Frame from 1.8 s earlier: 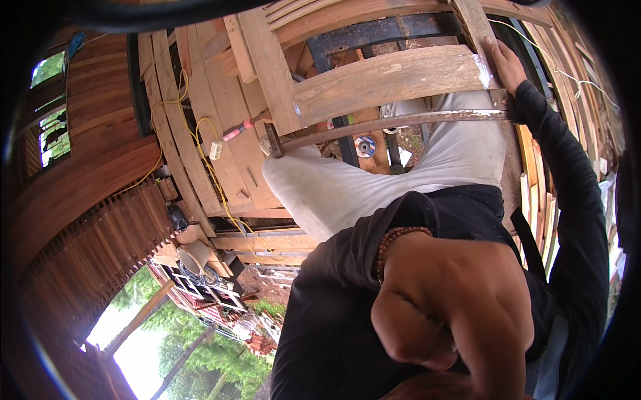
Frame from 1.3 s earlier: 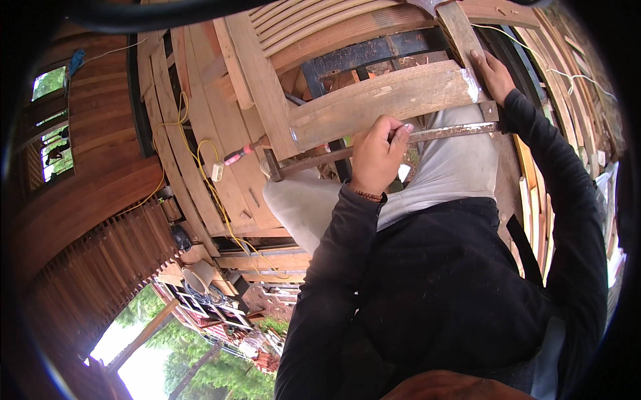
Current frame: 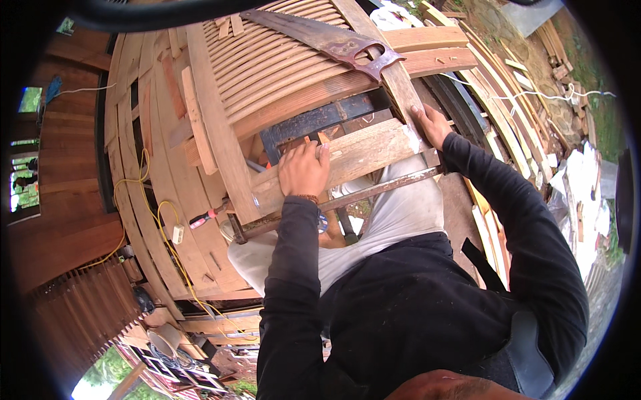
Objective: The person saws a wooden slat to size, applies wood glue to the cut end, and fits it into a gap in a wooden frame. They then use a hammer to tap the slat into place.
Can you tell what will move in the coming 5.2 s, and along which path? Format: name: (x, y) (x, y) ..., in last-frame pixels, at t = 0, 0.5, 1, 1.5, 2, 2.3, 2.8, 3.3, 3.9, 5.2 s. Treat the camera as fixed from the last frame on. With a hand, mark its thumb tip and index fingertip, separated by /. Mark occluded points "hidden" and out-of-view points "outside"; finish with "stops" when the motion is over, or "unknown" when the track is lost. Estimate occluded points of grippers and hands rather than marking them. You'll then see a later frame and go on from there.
left hand: (324, 145)/(314, 148) (327, 141)/(313, 153) (325, 142)/(318, 148) (329, 139)/(321, 151) (336, 200)/(311, 150) (334, 204)/(312, 154) (342, 207)/(311, 158) (342, 205)/(314, 155) (335, 193)/(308, 157) (315, 198)/(289, 167)
right hand: (413, 107)/(415, 108) (414, 107)/(416, 107) (416, 107)/(415, 106) (417, 109)/(418, 105) (422, 116)/(422, 116) (427, 122)/(423, 117) (442, 129)/(438, 125) (373, 155)/(374, 115) (342, 197)/(323, 157) (324, 200)/(298, 166)

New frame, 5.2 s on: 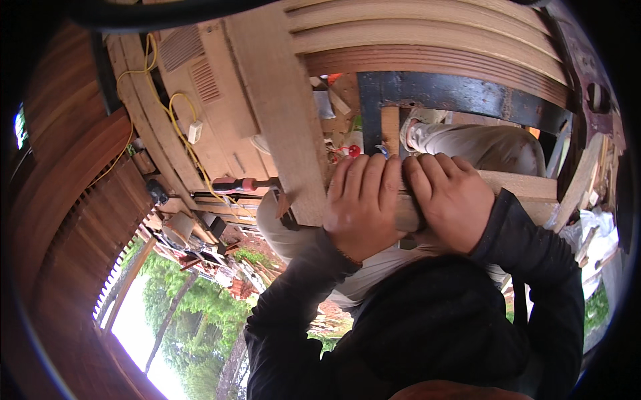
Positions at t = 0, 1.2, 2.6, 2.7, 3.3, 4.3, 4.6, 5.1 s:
left hand: (411, 209)/(394, 156) (403, 207)/(394, 157) (425, 223)/(429, 160) (425, 223)/(429, 160) (402, 205)/(399, 156) (418, 201)/(418, 155) (416, 199)/(419, 151) (391, 244)/(387, 237)
right hand: (422, 220)/(410, 160) (420, 228)/(413, 162) (462, 230)/(469, 164) (460, 229)/(467, 164) (412, 222)/(408, 159) (438, 203)/(446, 164) (430, 206)/(442, 157) (470, 252)/(477, 250)

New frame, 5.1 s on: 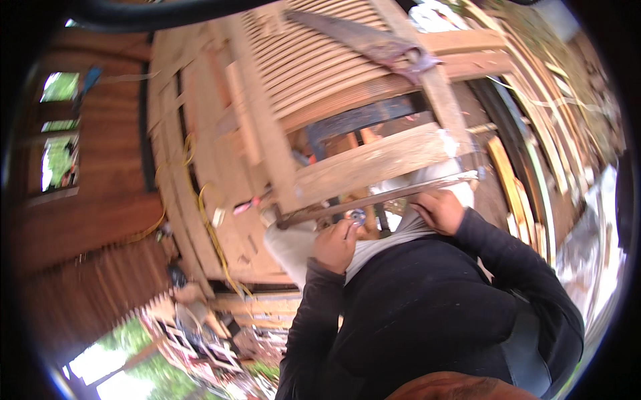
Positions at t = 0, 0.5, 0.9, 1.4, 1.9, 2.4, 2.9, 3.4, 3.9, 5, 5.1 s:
hand saw with reddish-brown handle: (373, 44) (373, 44) (373, 44) (373, 44) (373, 44) (373, 44) (373, 44) (373, 44) (373, 44) (361, 36) (356, 34)
left hand: (350, 225)/(347, 222) (294, 240)/(294, 238) (283, 232)/(283, 232) (283, 265)/(295, 252) (290, 251)/(268, 249) (277, 245)/(267, 238) (296, 247)/(272, 245) (319, 255)/(316, 249) (345, 214)/(341, 198) (378, 170)/(360, 146) (387, 178)/(365, 144)
right hand: (414, 210)/(417, 205) (409, 215)/(414, 209) (409, 216)/(412, 210) (405, 217)/(409, 212) (402, 214)/(408, 210) (430, 197)/(433, 184) (444, 169)/(445, 154) (404, 226)/(405, 220) (461, 130)/(462, 117) (402, 74)/(395, 54) (402, 69)/(393, 50)

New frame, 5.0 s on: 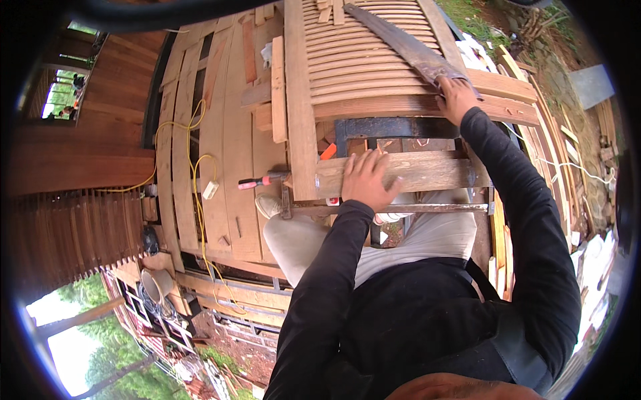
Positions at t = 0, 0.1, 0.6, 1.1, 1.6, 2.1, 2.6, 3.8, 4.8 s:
hand saw with reddish-brown handle: (416, 52) (412, 49) (425, 33) (422, 33) stops
left hand: (398, 182)/(386, 154) (404, 192)/(391, 154) (403, 198)/(389, 154) (401, 195)/(388, 153) (394, 192)/(384, 152) (394, 193)/(382, 149) (399, 195)/(390, 152) (401, 188)/(391, 153) (413, 269)/(419, 254)
right hand: (439, 99)/(438, 79) (440, 94)/(438, 74) (436, 59)/(435, 42) (457, 70)/(454, 60) (483, 197)/(489, 187) (474, 196)/(478, 178) (482, 185)/(483, 178) (469, 113)/(471, 118) (475, 112)/(477, 114)

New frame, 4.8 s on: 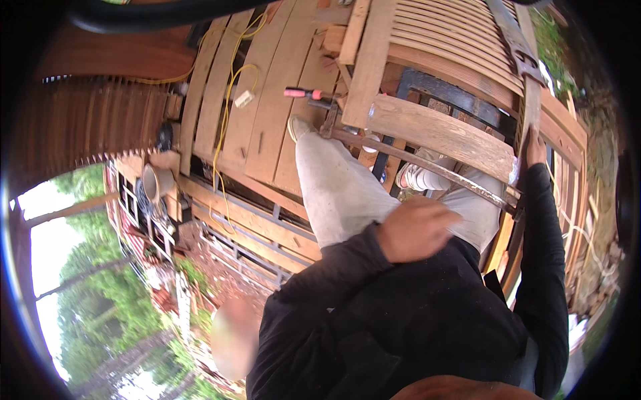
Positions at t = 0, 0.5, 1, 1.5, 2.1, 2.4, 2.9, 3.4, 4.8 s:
thin wooden slat: outside outside outside outside outside outside outside (474, 58) (467, 125)
left hand: (440, 233)/(452, 219) (376, 237)/(373, 227) (369, 232)/(367, 227) (362, 229)/(364, 222) (438, 123)/(434, 117) (450, 129)/(446, 123) (450, 133)/(447, 127) (450, 118)/(447, 100) (456, 111)/(438, 116)
right hand: (532, 126)/(532, 130) (545, 119)/(547, 125) (538, 97)/(544, 104) (533, 124)/(531, 134) (528, 133)/(536, 133) (481, 39)/(482, 36) outside (524, 132)/(518, 130) (516, 147)/(510, 153)

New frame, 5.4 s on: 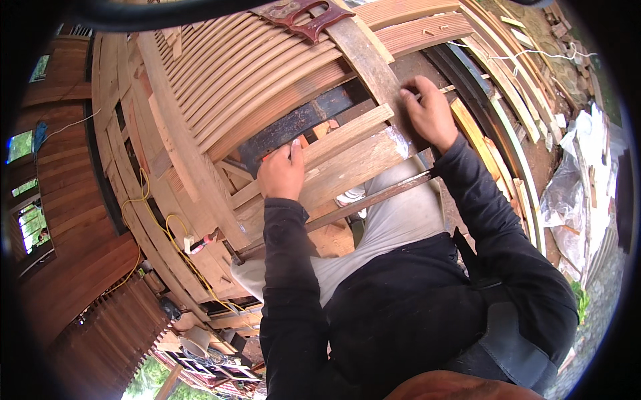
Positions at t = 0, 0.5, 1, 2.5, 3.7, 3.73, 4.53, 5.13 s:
thin wooden slat: (319, 152) (314, 147) (315, 134) (338, 135) (317, 130) (320, 120) (232, 193) (255, 200)
white glue bottle with green label and red cap: hidden hidden hidden hidden (206, 307) (208, 312) (280, 261) (318, 244)
left hand: (298, 140)/(291, 157) (328, 151)/(306, 143) (322, 152)/(297, 139) (294, 213)/(294, 215) (204, 309)/(200, 310) (205, 315)/(201, 316) (258, 269)/(255, 223) (253, 256)/(215, 236)
right hand: (402, 91)/(405, 85) (393, 92)/(397, 77) (407, 71)/(408, 63) (412, 80)/(415, 73) (389, 126)/(382, 107) (394, 122)/(387, 102) (345, 232)/(314, 229) (308, 273)/(267, 257)

